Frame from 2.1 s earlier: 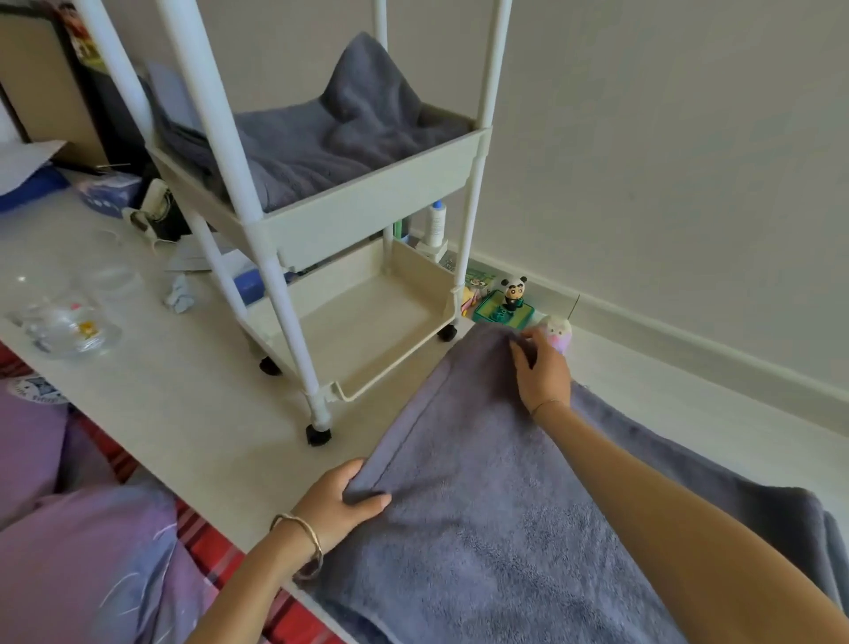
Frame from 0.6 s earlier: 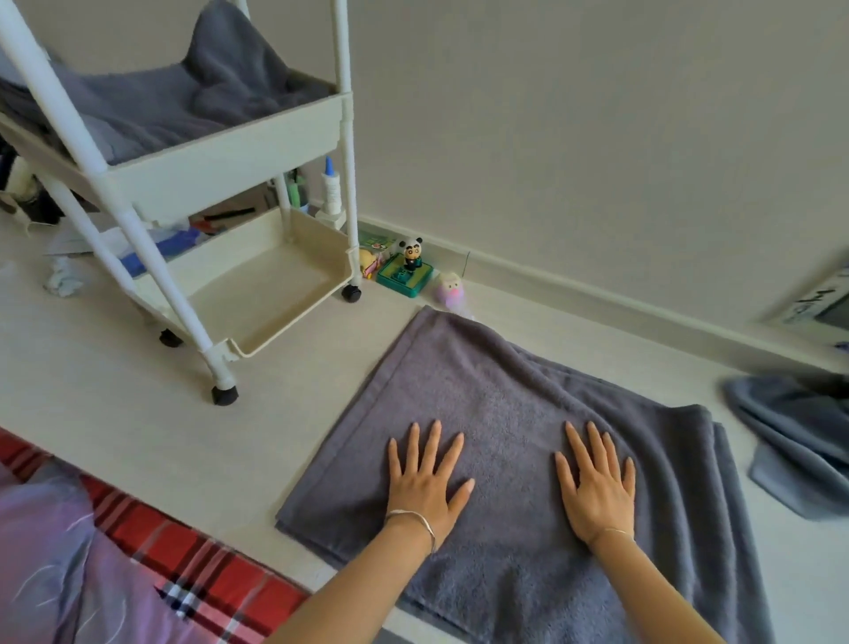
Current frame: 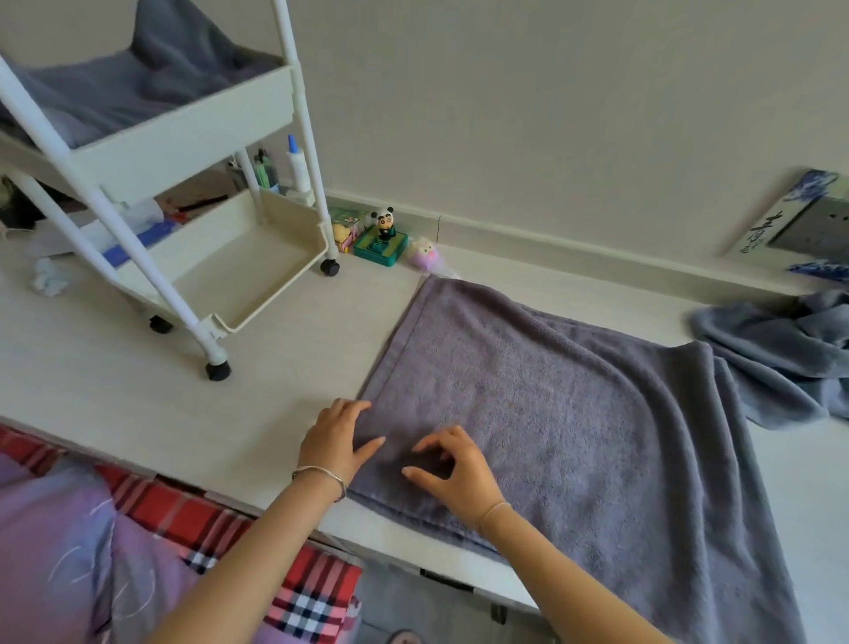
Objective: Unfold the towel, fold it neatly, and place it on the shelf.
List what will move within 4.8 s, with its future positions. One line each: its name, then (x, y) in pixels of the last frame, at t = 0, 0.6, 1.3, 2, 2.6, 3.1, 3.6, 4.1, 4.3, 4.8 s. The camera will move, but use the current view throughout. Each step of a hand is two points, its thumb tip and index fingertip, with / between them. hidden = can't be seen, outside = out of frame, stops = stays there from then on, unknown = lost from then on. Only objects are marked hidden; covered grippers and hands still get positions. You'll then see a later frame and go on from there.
gray-purple towel: (577, 445) (566, 457) (568, 457) (561, 454) (519, 454) (517, 448) (508, 445) (516, 451) (516, 455) (527, 448)
left hand: (382, 435)/(370, 402) (341, 449)/(337, 434) (342, 473)/(333, 447) (386, 419)/(382, 399) (424, 383)/(422, 355) (424, 381)/(421, 361) (515, 388)/(509, 369) (538, 390)/(529, 361) (565, 386)/(536, 364) (651, 415)/(626, 383)
right hand: (404, 473)/(413, 456) (412, 509)/(412, 510) (419, 515)/(417, 511) (434, 439)/(438, 417) (508, 344)/(502, 337) (543, 314)/(549, 316) (562, 359)/(562, 340) (676, 402)/(683, 380) (711, 401)/(723, 388) (712, 417)/(712, 412)

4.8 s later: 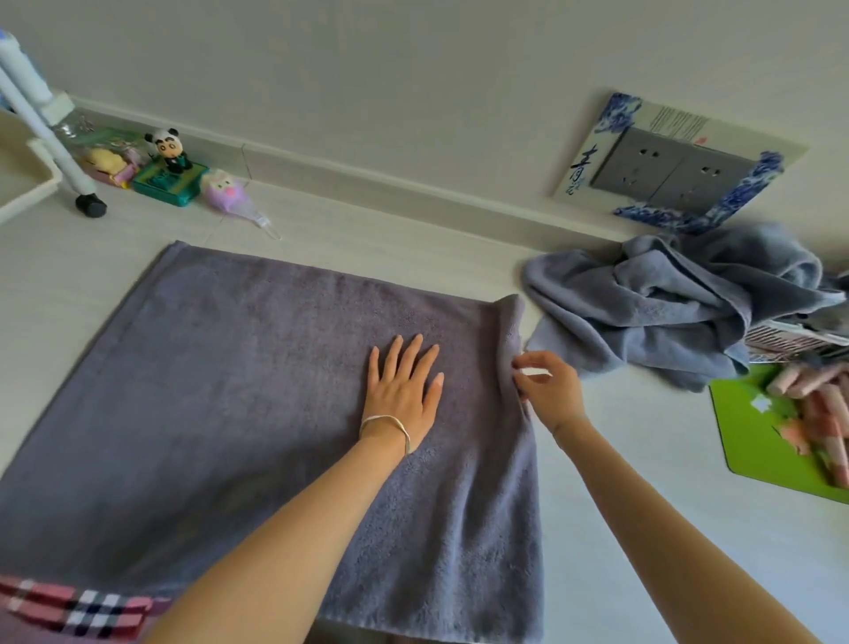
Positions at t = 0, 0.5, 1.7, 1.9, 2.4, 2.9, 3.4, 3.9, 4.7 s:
gray-purple towel: (312, 418) (314, 419) (311, 435) (306, 434) (313, 422) (313, 422) (320, 428) (386, 416) (339, 417)
left hand: (438, 374)/(434, 339) (440, 375)/(432, 346) (404, 468)/(399, 410) (414, 434)/(404, 380) (436, 392)/(425, 348) (437, 388)/(422, 345) (455, 412)/(439, 367) (524, 419)/(511, 374) (322, 443)/(335, 403)
right hand: (516, 372)/(515, 366) (546, 432)/(559, 434) (513, 456)/(528, 413) (508, 421)/(521, 375) (486, 337)/(496, 307) (526, 353)/(545, 329) (534, 413)/(535, 407) (606, 424)/(599, 414) (444, 321)/(443, 298)

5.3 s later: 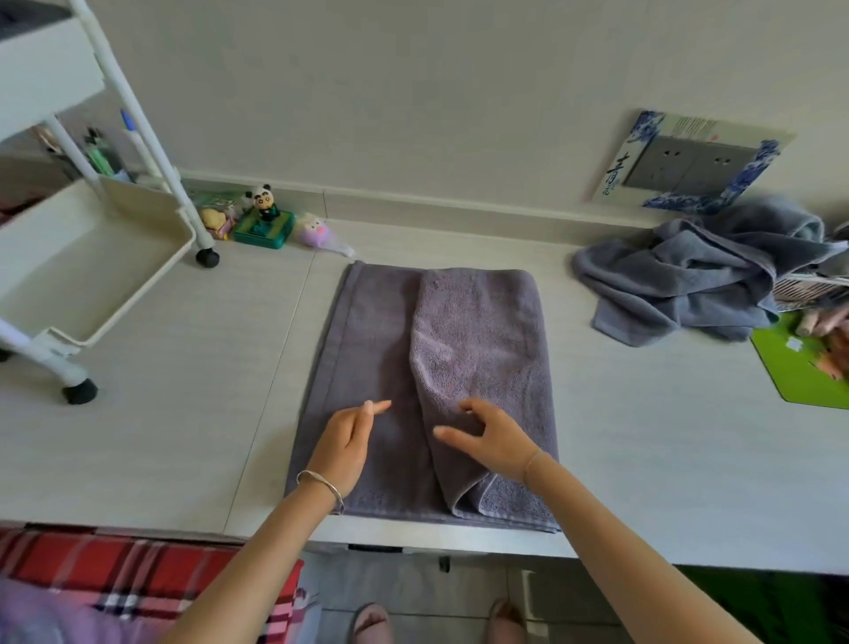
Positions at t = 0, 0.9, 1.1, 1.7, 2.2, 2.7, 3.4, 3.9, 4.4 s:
gray-purple towel: (431, 392) (430, 406) (448, 420) (449, 419) (457, 420) (459, 408) (457, 389) (458, 396) (464, 396)
left hand: (367, 404)/(392, 403) (395, 405)/(387, 393) (407, 400)/(398, 372) (373, 402)/(374, 367) (369, 347)/(354, 343) (360, 353)/(362, 350) (352, 350)/(343, 365) (349, 413)/(346, 410) (361, 426)/(349, 410)
right hand: (437, 432)/(452, 413) (449, 424)/(454, 409) (435, 454)/(438, 435) (521, 387)/(530, 351) (576, 383)/(573, 380) (574, 368)/(570, 367) (571, 361)/(574, 376) (574, 408)/(578, 419) (569, 356)/(587, 354)

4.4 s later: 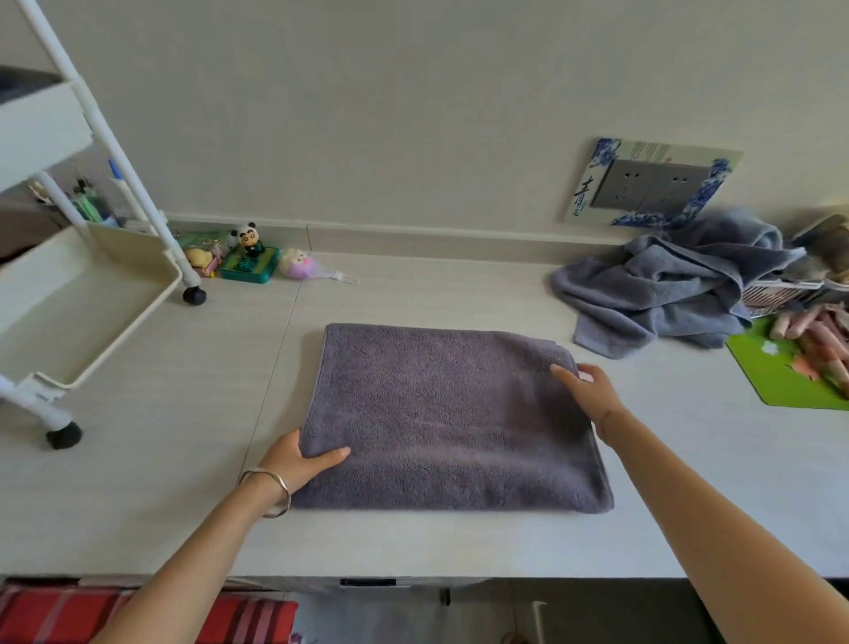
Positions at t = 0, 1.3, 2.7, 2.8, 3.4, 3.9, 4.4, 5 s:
gray-purple towel: (451, 414) (449, 426) (452, 426) (448, 422) (383, 413) (374, 414) (374, 422) (403, 414)
left hand: (350, 450)/(338, 436) (427, 450)/(424, 421) (431, 432)/(418, 391) (386, 421)/(378, 393) (278, 403)/(317, 402) (340, 398)/(328, 373) (318, 425)/(302, 387) (385, 424)/(381, 397)
right hand: (550, 368)/(568, 365) (445, 449)/(447, 410) (548, 390)/(539, 369) (528, 374)/(518, 352) (309, 429)/(337, 386) (409, 378)/(414, 359) (403, 382)/(400, 364) (457, 420)/(469, 434)

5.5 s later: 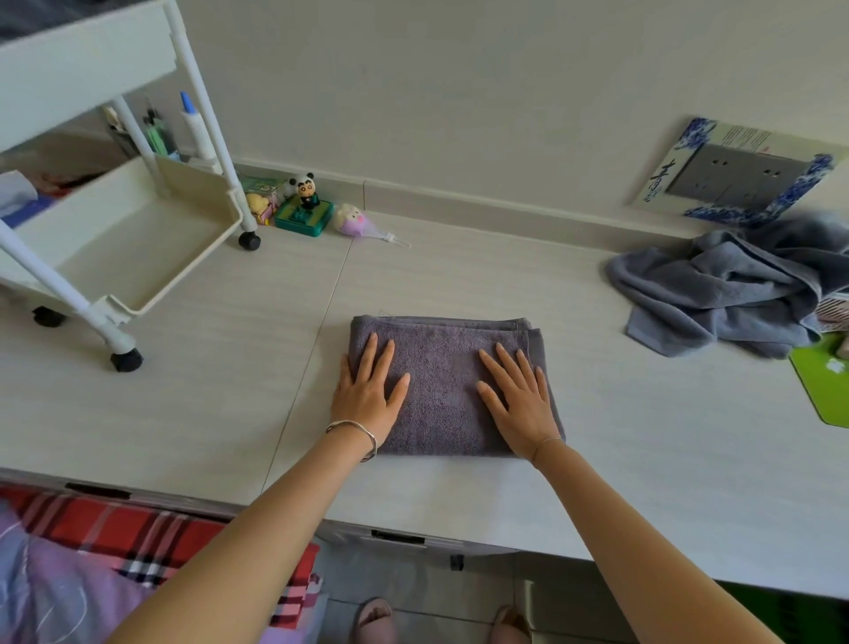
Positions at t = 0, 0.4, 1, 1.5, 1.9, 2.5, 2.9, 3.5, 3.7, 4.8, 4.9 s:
gray-purple towel: (448, 385) (456, 386) (296, 221) hidden outside outside outside outside outside outside outside
left hand: (413, 373)/(391, 338) (396, 380)/(351, 392) (236, 211)/(271, 233) outside outside outside outside outside outside outside (507, 11)/outside
right hand: (477, 383)/(483, 348) (520, 387)/(544, 399) (459, 243)/(460, 248) outside outside outside outside outside outside (522, 67)/outside (593, 103)/(601, 36)

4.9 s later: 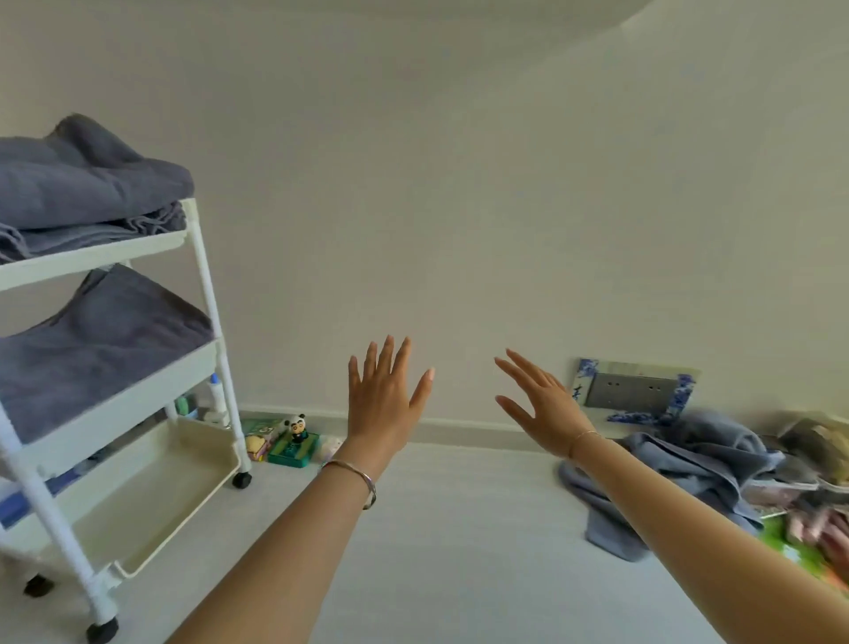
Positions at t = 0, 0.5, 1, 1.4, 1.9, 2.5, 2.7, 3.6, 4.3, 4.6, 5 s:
gray-purple towel: (677, 475) (677, 475) (690, 485) (685, 492) (699, 485) (720, 486) (729, 471) (543, 590) (518, 616) stops
left hand: (431, 367)/(406, 335) (642, 421)/(612, 386) (709, 463)/(673, 425) (712, 463)/(678, 430) (710, 445)/(705, 462) (748, 378)/(742, 382) (749, 319)/(739, 324) (519, 450)/(510, 476) (555, 537)/(537, 499) (577, 555)/(565, 532) (599, 563)/(570, 565)
right hand: (497, 396)/(495, 355) (707, 466)/(705, 432) (728, 486)/(734, 469) (712, 484)/(718, 482) (733, 466)/(716, 477) (763, 437)/(758, 444) (787, 377)/(767, 377) (558, 483)/(549, 481) (569, 580)/(564, 556) (585, 602)/(578, 560) (592, 622)/(610, 614)

